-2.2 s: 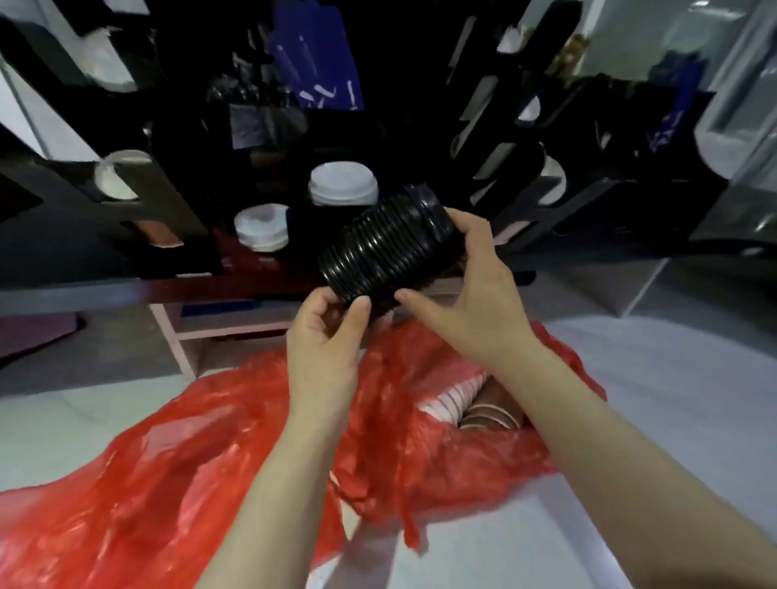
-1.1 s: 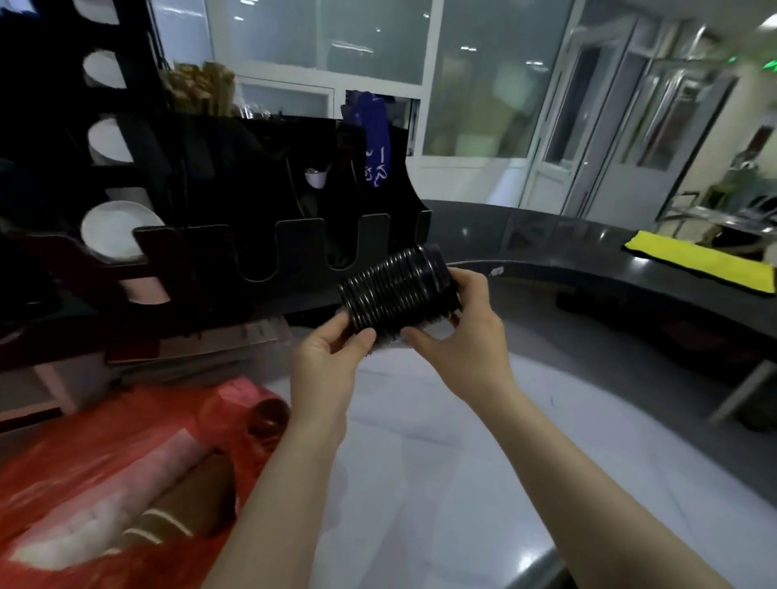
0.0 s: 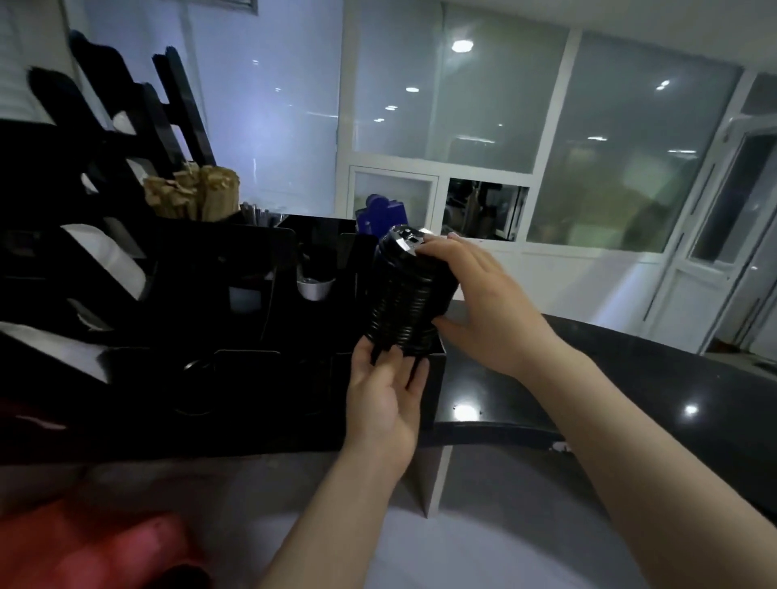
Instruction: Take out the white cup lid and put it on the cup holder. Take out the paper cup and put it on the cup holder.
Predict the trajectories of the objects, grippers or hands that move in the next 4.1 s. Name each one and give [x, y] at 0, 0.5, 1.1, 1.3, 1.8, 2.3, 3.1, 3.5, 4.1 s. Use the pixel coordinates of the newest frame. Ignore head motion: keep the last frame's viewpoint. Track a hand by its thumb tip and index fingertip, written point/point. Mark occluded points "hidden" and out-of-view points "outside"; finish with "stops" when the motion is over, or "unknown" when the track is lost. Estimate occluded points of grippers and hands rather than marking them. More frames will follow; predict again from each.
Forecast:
stack of black cup lids: [408, 291] [406, 316] [403, 359] [396, 364] [397, 379] stops
red plastic bag: [91, 553] [91, 553] [91, 553] [91, 553] [91, 553] [91, 553] outside outside outside
left hand: [400, 347]/[391, 317] [413, 366]/[424, 354] [393, 422]/[395, 400] [367, 446]/[367, 420] [148, 579]/[171, 541] outside outside outside outside
right hand: [437, 318]/[418, 248] [438, 334]/[416, 277] [398, 356]/[391, 304] [386, 352]/[385, 303] [249, 431]/[244, 390] outside outside outside outside

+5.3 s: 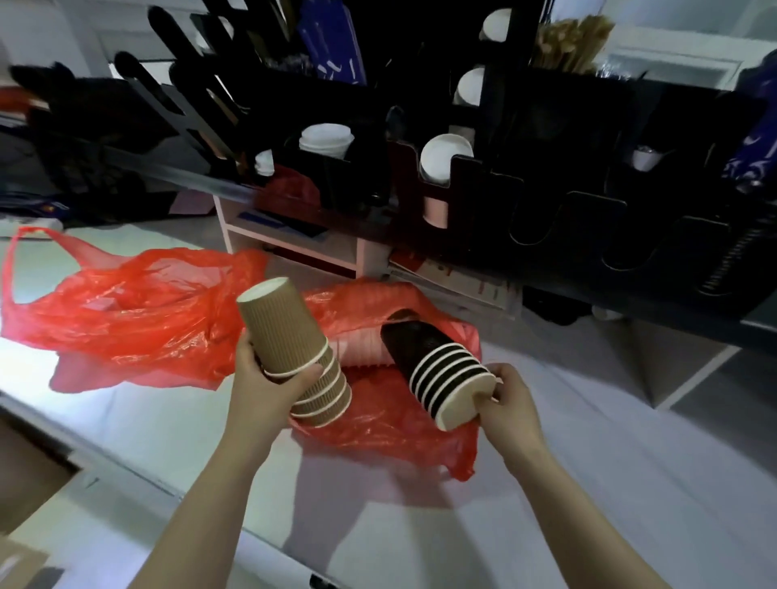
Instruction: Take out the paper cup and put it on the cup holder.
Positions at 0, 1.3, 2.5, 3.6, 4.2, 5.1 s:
stack of brown ribbed paper cups: [295, 352] [270, 325] outside [185, 59] [183, 86] [211, 94]
stack of black paper cups: [437, 370] [360, 319] [233, 1] outside outside [257, 13]
left hand: [322, 370]/[268, 321] [266, 329]/[263, 299] outside [151, 61]/outside [139, 56]/outside [164, 83]/[149, 9]
right hand: [483, 394]/[476, 376] [389, 312]/[352, 317] outside outside outside [191, 27]/outside

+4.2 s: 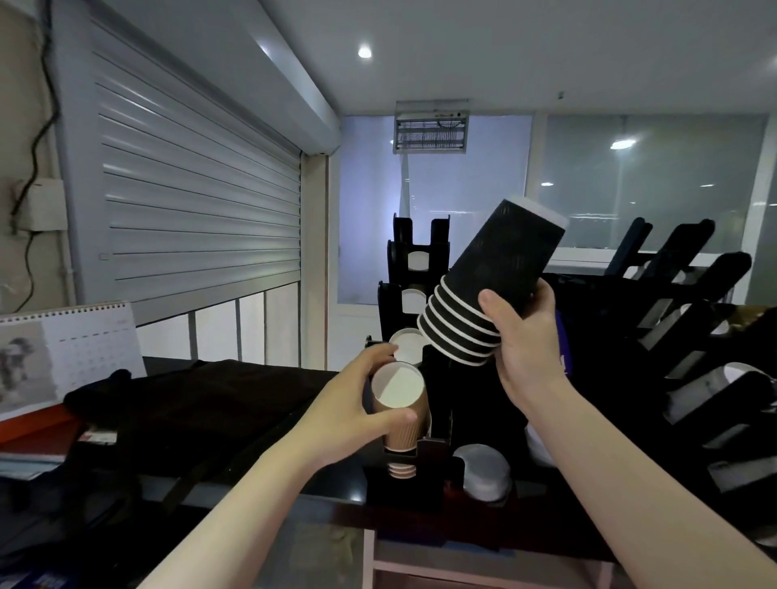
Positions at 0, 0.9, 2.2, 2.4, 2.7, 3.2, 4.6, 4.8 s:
stack of black paper cups: [492, 282] [406, 307] [414, 337] [408, 336] [401, 354] stops
left hand: [417, 417]/[404, 346] [400, 426]/[401, 353] [399, 436]/[396, 354] [418, 420]/[388, 339] [482, 465]/[477, 381] outside outside outside
right hand: [478, 297]/[510, 269] [399, 348]/[421, 287] [416, 332]/[414, 332] [423, 352]/[419, 325] [486, 426]/[477, 377] outside outside outside

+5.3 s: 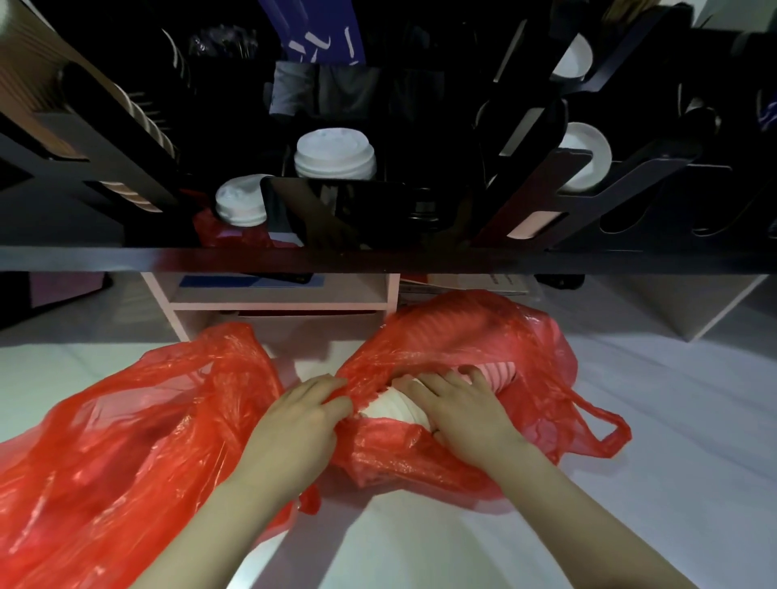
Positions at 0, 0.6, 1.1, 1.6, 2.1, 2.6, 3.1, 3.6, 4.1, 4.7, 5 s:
red plastic bag: [459, 395] [450, 395] [429, 392] [442, 405] [443, 400] [436, 393] [427, 405] [417, 433] stops
tall stack of white paper cups: [435, 395] [419, 399] [411, 410] [403, 363] [393, 385] [392, 387] [363, 402] [369, 396] [316, 402] [294, 387] [329, 364]
left hand: [319, 437]/[341, 429] [328, 456]/[344, 423] [293, 455]/[284, 433] [322, 408]/[316, 343] [332, 400]/[333, 380] [315, 388]/[312, 370] [258, 378]/[254, 378] [257, 382]/[259, 378] [171, 375]/[153, 343] [81, 384]/[34, 324] [66, 388]/[19, 300]
right hand: [435, 415]/[395, 373] [409, 465]/[370, 413] [386, 447]/[347, 384] [375, 407]/[379, 323] [489, 382]/[498, 363] [548, 395]/[538, 375] [538, 413]/[535, 373] [523, 393]/[513, 389] [488, 418]/[490, 419] [487, 418]/[539, 382] [600, 447]/outside

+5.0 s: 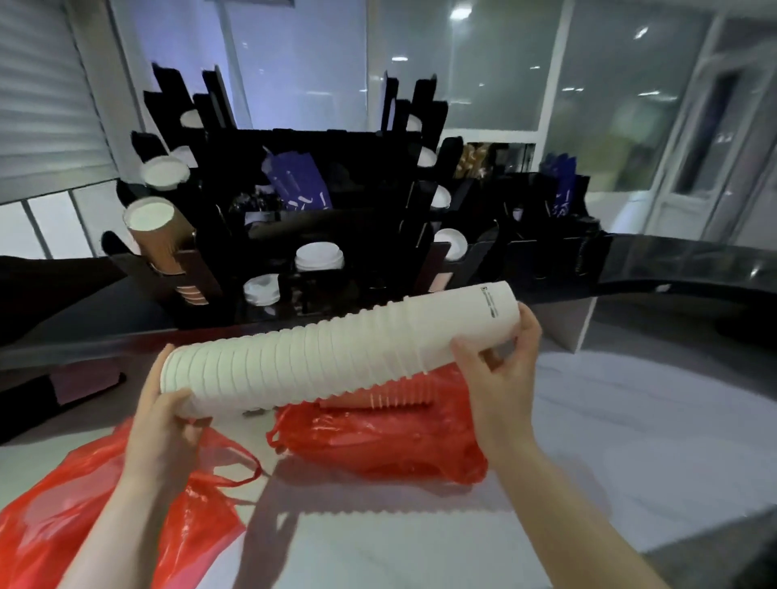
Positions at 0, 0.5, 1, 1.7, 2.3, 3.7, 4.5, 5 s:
red plastic bag: [388, 431] [388, 431] [388, 431] [388, 431] [388, 431] [388, 431] [395, 455] [392, 433]
tall stack of white paper cups: [342, 350] [490, 242] [620, 83] [551, 88] [514, 89] [465, 208] stops
stack of smooth tan paper cups: [382, 395] [382, 395] [382, 395] [382, 395] [382, 395] [382, 395] [382, 395] [375, 415]
left hand: [192, 393]/[178, 342] [298, 293]/[282, 251] [416, 199]/[423, 178] [439, 221]/[463, 210] [423, 226]/[420, 218] [355, 348]/[368, 335] [361, 513]/[367, 516] [354, 443]/[346, 391]
right hand: [452, 341]/[502, 299] [547, 218]/[625, 173] [692, 21]/outside [594, 77]/[651, 1] [513, 82]/[557, 14] [454, 333]/[456, 313] [432, 458]/[430, 453] [430, 424]/[413, 390]

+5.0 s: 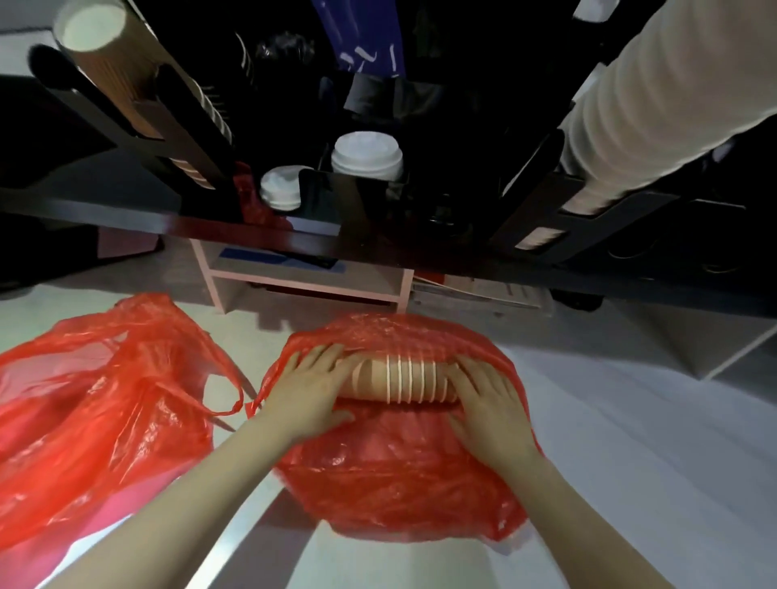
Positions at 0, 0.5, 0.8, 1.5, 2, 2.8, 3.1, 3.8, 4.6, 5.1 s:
red plastic bag: [395, 431] [397, 432] [392, 449] [410, 518] [428, 489] [428, 489] [428, 489] hidden hidden hidden
stack of smooth tan paper cups: [395, 379] [394, 375] [389, 389] [392, 435] [407, 412] [356, 232] [161, 23] outside outside outside
left hand: [354, 411]/[362, 345] [348, 421]/[339, 362] [334, 439]/[331, 376] [315, 478]/[299, 428] [321, 410]/[306, 431] [340, 233]/[281, 157] [102, 28]/outside outside outside outside
right hand: [456, 419]/[448, 370] [447, 393]/[450, 338] [438, 413]/[442, 348] [481, 448]/[462, 406] [480, 416]/[470, 396] [458, 319]/[455, 298] [341, 190]/[344, 148] outside outside outside

